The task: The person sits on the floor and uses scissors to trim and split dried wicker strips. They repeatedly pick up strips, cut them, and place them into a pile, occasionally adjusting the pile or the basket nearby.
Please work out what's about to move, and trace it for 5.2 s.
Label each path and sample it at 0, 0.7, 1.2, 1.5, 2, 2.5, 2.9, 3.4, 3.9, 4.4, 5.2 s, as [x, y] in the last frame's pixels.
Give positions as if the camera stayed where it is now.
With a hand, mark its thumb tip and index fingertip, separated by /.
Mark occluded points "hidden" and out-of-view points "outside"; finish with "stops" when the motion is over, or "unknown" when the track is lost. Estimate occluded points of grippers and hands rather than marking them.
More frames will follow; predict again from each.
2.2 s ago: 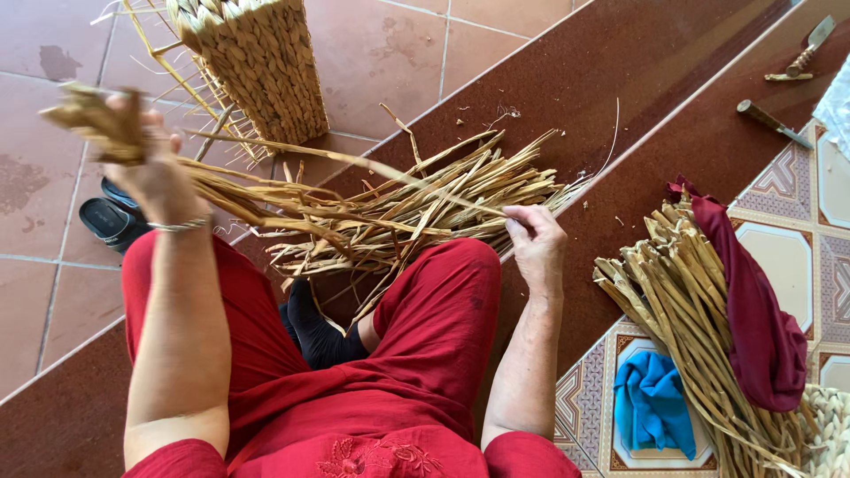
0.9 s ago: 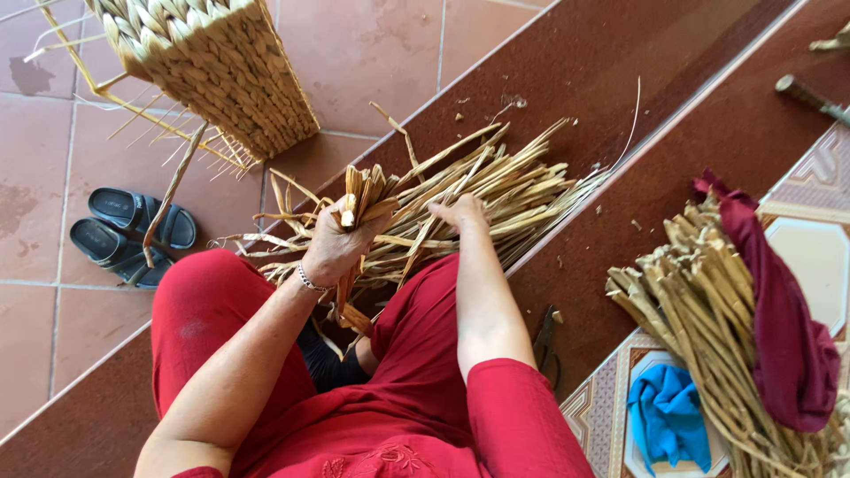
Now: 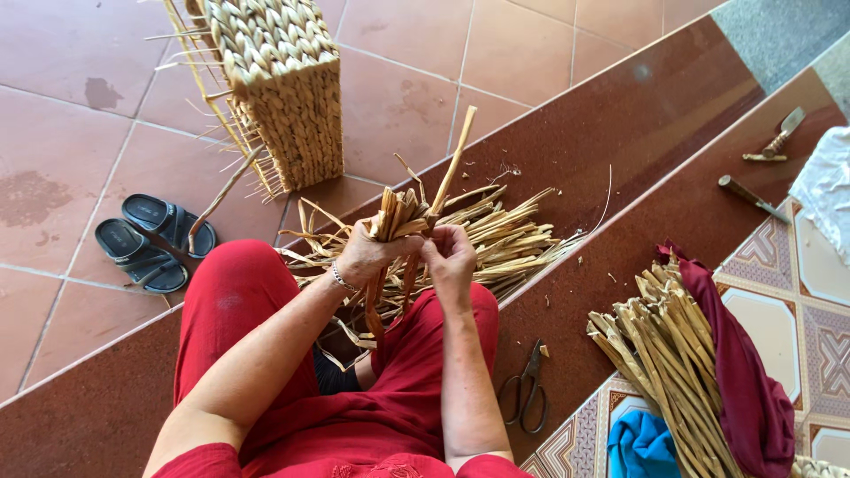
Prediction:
thick bundle of dried wicker strips: [389, 250] [380, 250] [358, 236] [343, 230] [363, 256] [329, 250] [311, 229] [341, 225] [394, 267] [362, 259] [149, 393]
single long wicker strip: [437, 206] [422, 219] [411, 225] hidden hidden hidden hidden hidden hidden hidden hidden
left hand: [415, 243]/[418, 221] [405, 240]/[405, 221] [382, 218]/[386, 199] [355, 201]/[369, 193] [389, 254]/[397, 222] [355, 234]/[351, 215] [339, 207]/[328, 218] [372, 217]/[363, 188] [422, 257]/[425, 239] [386, 251]/[394, 247] [87, 455]/[39, 448]
right hand: [421, 238]/[429, 233] [393, 257]/[407, 248] [408, 250]/[406, 245] [385, 264]/[383, 258] [398, 242]/[398, 221] [422, 206]/[407, 206] [453, 218]/[446, 218] [462, 212]/[475, 205] [431, 258]/[438, 251] [356, 309]/[357, 274] [335, 362]/[345, 300]

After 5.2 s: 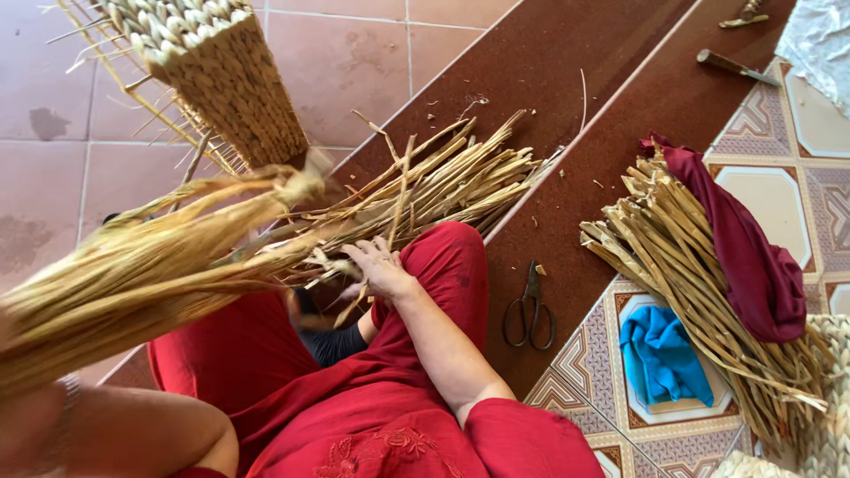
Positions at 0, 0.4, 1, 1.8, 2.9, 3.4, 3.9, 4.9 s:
black metal scissors: [529, 307] [529, 307] [531, 306] [400, 235] [513, 287] [511, 307] stops
thick bundle of dried wicker strips: [126, 285] [281, 215] [331, 222] [354, 222] [321, 221] [343, 226] [312, 163] [548, 275]
left hand: [83, 338]/[34, 331] [309, 187]/[282, 148] [348, 192]/[342, 184] [366, 191]/[361, 196] [348, 202]/[351, 192] [379, 219]/[367, 194] [292, 139]/[296, 145] [450, 211]/[462, 197]
right hand: [341, 301]/[336, 242] [493, 282]/[496, 280] [526, 314]/[543, 304] [382, 248]/[387, 194] [506, 304]/[528, 285] [445, 275]/[475, 235] [314, 261]/[316, 246] [687, 363]/[678, 326]

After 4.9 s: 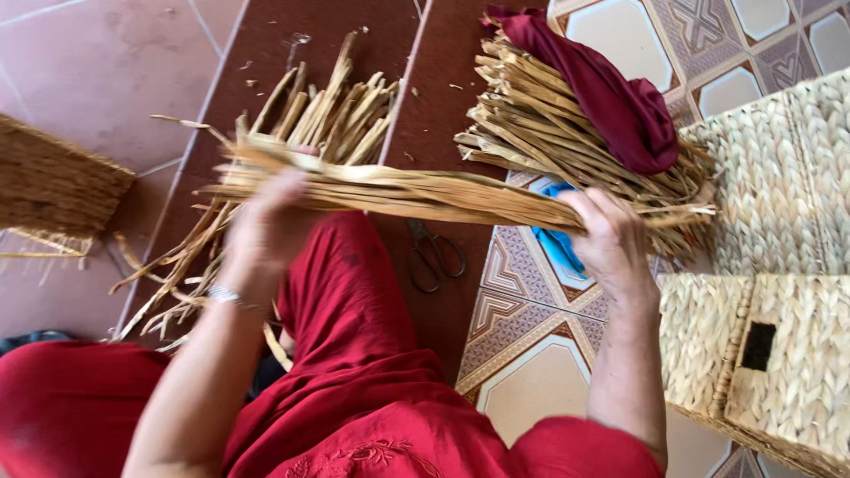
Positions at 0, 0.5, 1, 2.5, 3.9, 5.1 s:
thick bundle of dried wicker strips: [445, 195] [571, 194] [550, 163] stops
thin bundle of dried wicker strips: hidden hidden hidden [266, 167] [273, 158] [202, 233]
left hand: [293, 187]/[305, 163] [414, 193]/[402, 176] [308, 199]/[308, 186] [274, 159]/[234, 144] [272, 199]/[275, 166] [170, 242]/[161, 238]
right hand: [586, 226]/[565, 197] [625, 225]/[625, 207] [610, 228]/[647, 189] [303, 114]/[299, 114] [321, 117]/[300, 118] [209, 201]/[208, 183]

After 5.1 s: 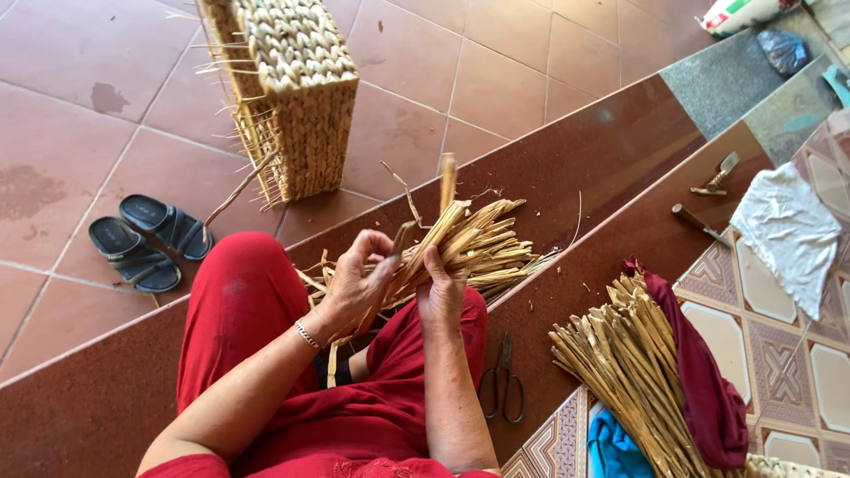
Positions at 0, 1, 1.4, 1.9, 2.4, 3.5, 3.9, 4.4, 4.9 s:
black metal scissors: [502, 381] [502, 381] [502, 381] [502, 381] [502, 381] [496, 389] [505, 376] [454, 295] [439, 288]
thin bundle of dried wicker strips: [412, 266] [370, 266] [372, 270] [376, 279] [378, 273] [407, 284] [399, 264] [387, 271] [380, 267]
left hand: [399, 257]/[393, 250] [386, 240]/[387, 225] [389, 246]/[394, 227] [389, 255]/[401, 250] [405, 265]/[404, 242] [435, 276]/[442, 254] [428, 253]/[431, 242] [416, 257]/[413, 255] [409, 256]/[406, 264]
right hand: [431, 252]/[436, 242] [393, 270]/[387, 258] [391, 269]/[385, 257] [426, 262]/[417, 236] [443, 266]/[443, 244] [494, 400]/[515, 390] [501, 383]/[516, 376] [465, 311]/[440, 267] [438, 291]/[429, 264]

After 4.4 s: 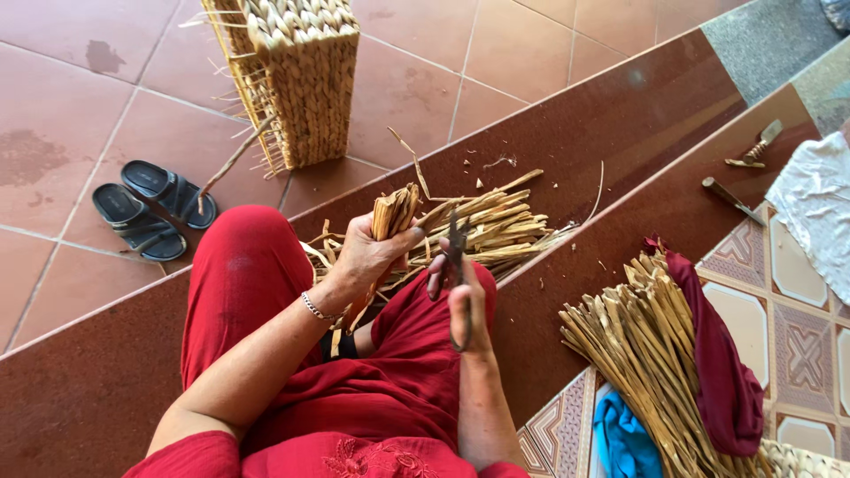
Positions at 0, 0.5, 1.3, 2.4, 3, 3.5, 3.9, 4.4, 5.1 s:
black metal scissors: [458, 272] [438, 260] [440, 280] [471, 285] [479, 277] [444, 284] [442, 284] [492, 281] [479, 306]
thin bundle of dried wicker strips: [384, 246] [376, 242] [385, 248] [389, 258] [392, 266] [382, 250] [383, 255] [384, 253] [414, 254]
left hand: [416, 232]/[413, 229] [407, 230]/[404, 239] [419, 241]/[416, 225] [425, 250]/[429, 243] [426, 262]/[438, 239] [413, 239]/[422, 234] [411, 249]/[420, 242] [422, 240]/[418, 251] [440, 252]/[428, 213]
right hand: [466, 294]/[442, 242] [437, 271]/[430, 239] [433, 290]/[432, 252] [450, 277]/[457, 263] [461, 263]/[459, 258] [441, 271]/[426, 245] [439, 276]/[425, 265] [497, 259]/[470, 265] [452, 300]/[466, 283]

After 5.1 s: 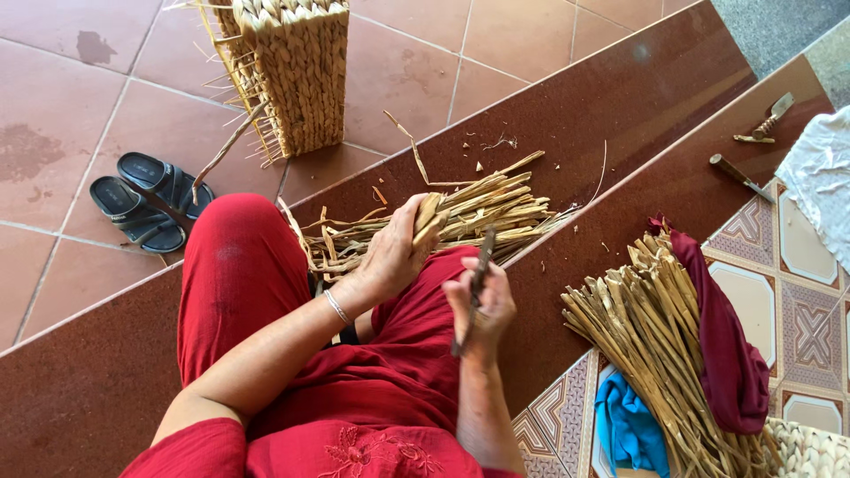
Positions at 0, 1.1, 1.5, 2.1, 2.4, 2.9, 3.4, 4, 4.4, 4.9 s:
black metal scissors: [475, 287] [442, 273] [437, 274] [439, 275] [482, 276] [516, 332] [509, 336] [516, 341] stops
thin bundle of dried wicker strips: [409, 236] [384, 245] [388, 245] [389, 246] [388, 244] [369, 213] [383, 134] [467, 158] [310, 131] [183, 254]
left hand: [436, 234]/[423, 193] [416, 233]/[423, 226] [419, 233]/[423, 230] [421, 243]/[425, 244] [415, 227]/[420, 229] [403, 196]/[406, 190] [414, 99]/[417, 110] [516, 93]/[526, 94] unknown
right hand: [450, 282]/[464, 265] [431, 265]/[431, 237] [430, 266]/[424, 243] [437, 270]/[425, 255] [483, 264]/[467, 256] [502, 342]/[528, 331] [501, 345]/[523, 332] [420, 273]/[483, 193] [373, 224]/[370, 215] [345, 241]/[348, 234]

